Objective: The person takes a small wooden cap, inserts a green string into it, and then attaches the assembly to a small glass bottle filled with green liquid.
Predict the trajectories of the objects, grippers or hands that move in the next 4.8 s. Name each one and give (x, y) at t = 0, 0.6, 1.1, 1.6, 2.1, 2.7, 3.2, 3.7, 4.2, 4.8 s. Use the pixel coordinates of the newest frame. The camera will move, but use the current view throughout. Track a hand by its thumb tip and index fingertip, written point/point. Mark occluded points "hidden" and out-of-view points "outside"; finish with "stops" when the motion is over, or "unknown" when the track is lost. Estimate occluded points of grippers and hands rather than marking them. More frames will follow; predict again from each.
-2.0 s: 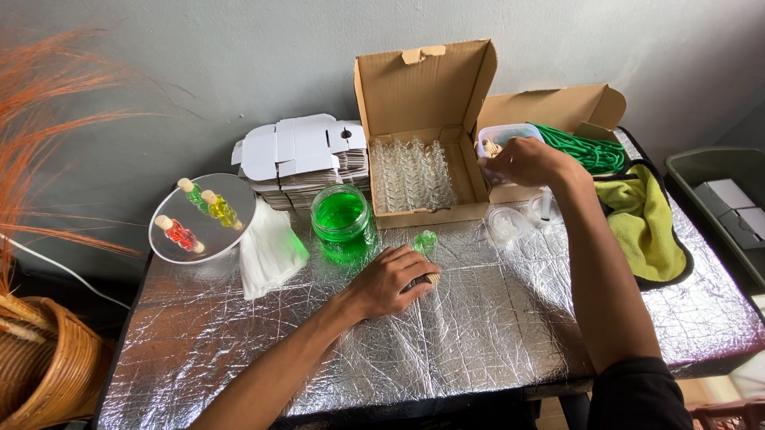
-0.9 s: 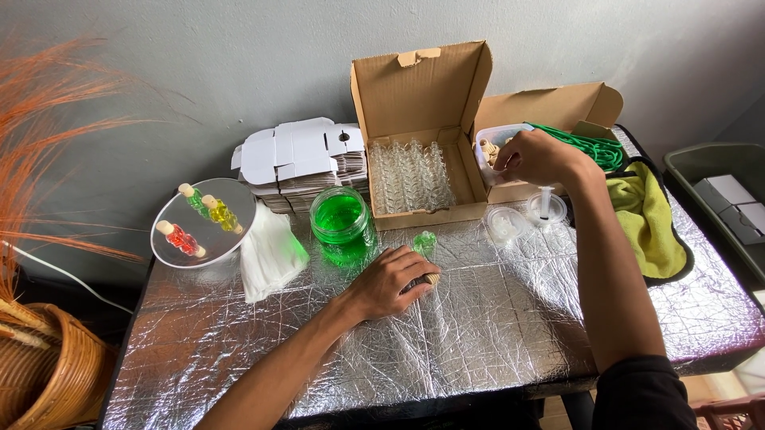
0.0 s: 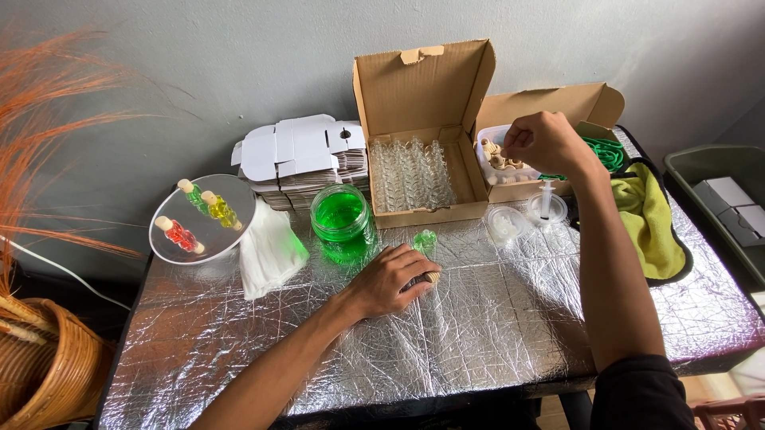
green string: hidden hidden hidden hidden hidden hidden (564, 127) (656, 62) (571, 145) (518, 204)
right hand: (508, 160)/(509, 151) (479, 181)/(499, 191) (471, 175)/(495, 173) (471, 171)/(486, 172) (495, 139)/(508, 135) (574, 121)/(583, 127) (564, 129)/(581, 151) (667, 26)/(638, 56) (562, 108)/(556, 122) (484, 192)/(495, 201)

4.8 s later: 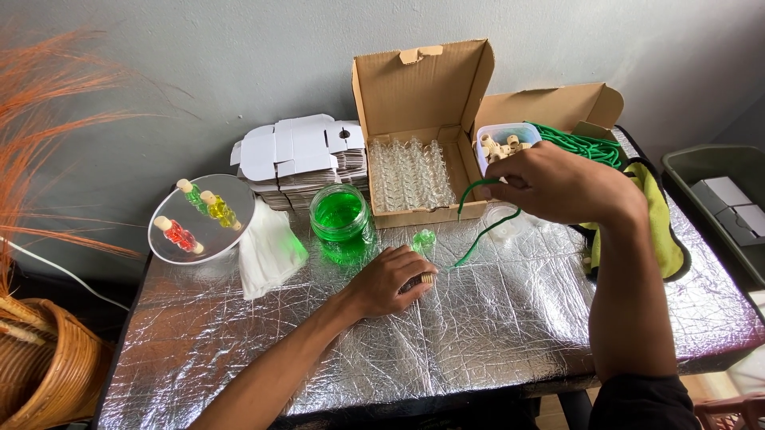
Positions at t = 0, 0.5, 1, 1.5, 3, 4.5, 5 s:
small wooden cap: (427, 278) (428, 277) (432, 276) (426, 264) (423, 250) (428, 268) (429, 265)
green string: (516, 205) (497, 280) (514, 222) (509, 222) (499, 222) (501, 225) (498, 238)
left hand: (427, 287)/(433, 273) (428, 285)/(432, 272) (433, 285)/(437, 271) (426, 271)/(427, 262) (423, 256)/(425, 238) (429, 257)/(424, 269) (431, 252)/(433, 255)
right hand: (482, 194)/(493, 202) (469, 197)/(475, 191) (465, 268)/(472, 272) (455, 270)/(468, 264) (456, 256)/(460, 271) (445, 278)/(444, 282) (443, 276)/(436, 272)

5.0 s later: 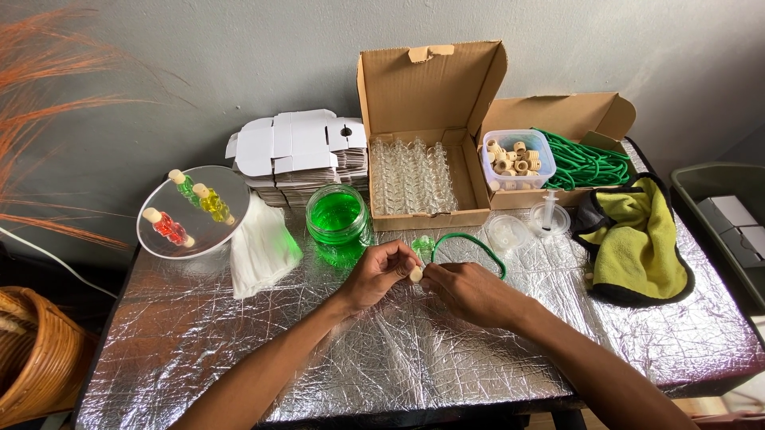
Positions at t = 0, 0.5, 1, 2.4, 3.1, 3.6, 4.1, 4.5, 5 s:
right hand: (429, 286)/(422, 281) (435, 278)/(425, 276) (437, 276)/(428, 268) (434, 275)/(434, 271) (431, 271)/(431, 266) (433, 274)/(433, 271) (432, 281)/(429, 279) stops

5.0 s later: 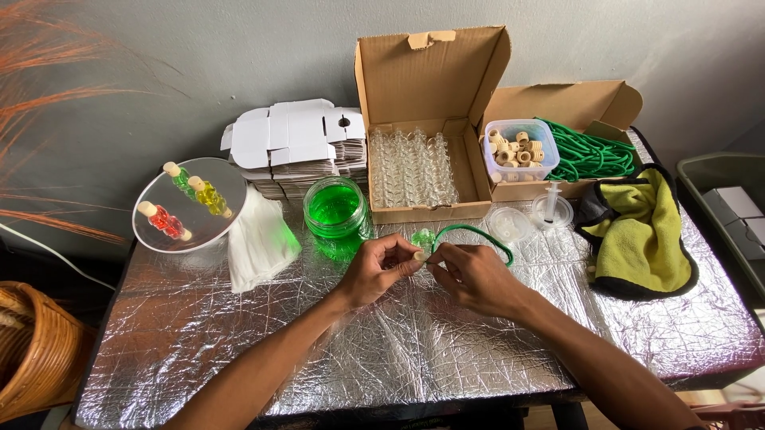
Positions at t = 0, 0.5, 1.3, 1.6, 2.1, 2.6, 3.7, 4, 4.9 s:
left hand: (422, 265)/(421, 256) (421, 264)/(418, 255) (417, 256)/(416, 256) (420, 256)/(416, 258) (417, 251)/(413, 261) (415, 254)/(414, 264) (410, 247)/(409, 257) (415, 250)/(415, 249) (419, 256)/(420, 253)
right hand: (435, 274)/(431, 271) (435, 274)/(433, 272) (435, 273)/(433, 271) (435, 272)/(432, 269) (432, 275)/(427, 268) (429, 280)/(421, 268) (426, 285)/(421, 267) (428, 279)/(425, 262) (433, 278)/(423, 258)

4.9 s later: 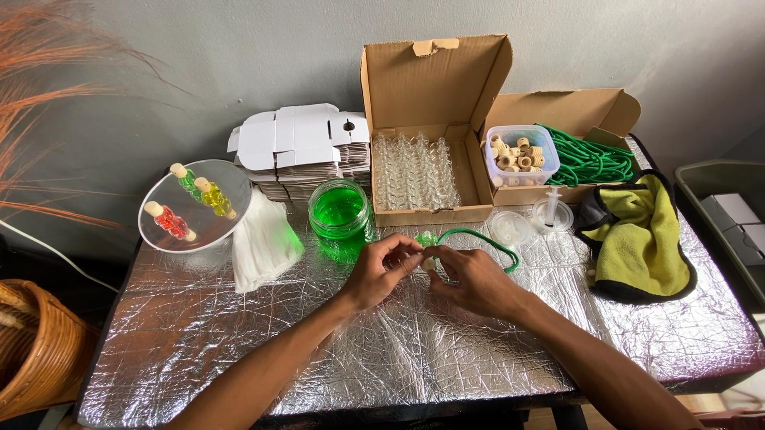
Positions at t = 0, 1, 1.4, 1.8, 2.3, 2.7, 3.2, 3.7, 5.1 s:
right hand: (435, 281)/(424, 262) (436, 266)/(425, 254) (435, 267)/(428, 253) (435, 264)/(432, 258) (434, 268)/(429, 264) (434, 273)/(431, 272) (437, 269)/(433, 272) (434, 270)/(431, 272) (433, 266)/(437, 280)

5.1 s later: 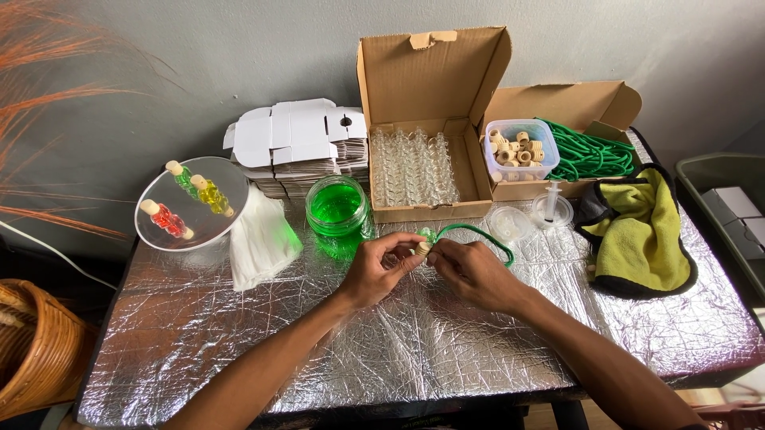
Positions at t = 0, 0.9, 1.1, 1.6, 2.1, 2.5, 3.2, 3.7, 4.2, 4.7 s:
right hand: (434, 262)/(437, 276) (440, 257)/(441, 267) (439, 260)/(441, 268) (436, 267)/(442, 276) (438, 262)/(444, 274) (437, 265)/(444, 274) (437, 261)/(437, 272) (435, 261)/(433, 267) (439, 261)/(437, 251) (438, 262)/(434, 252)

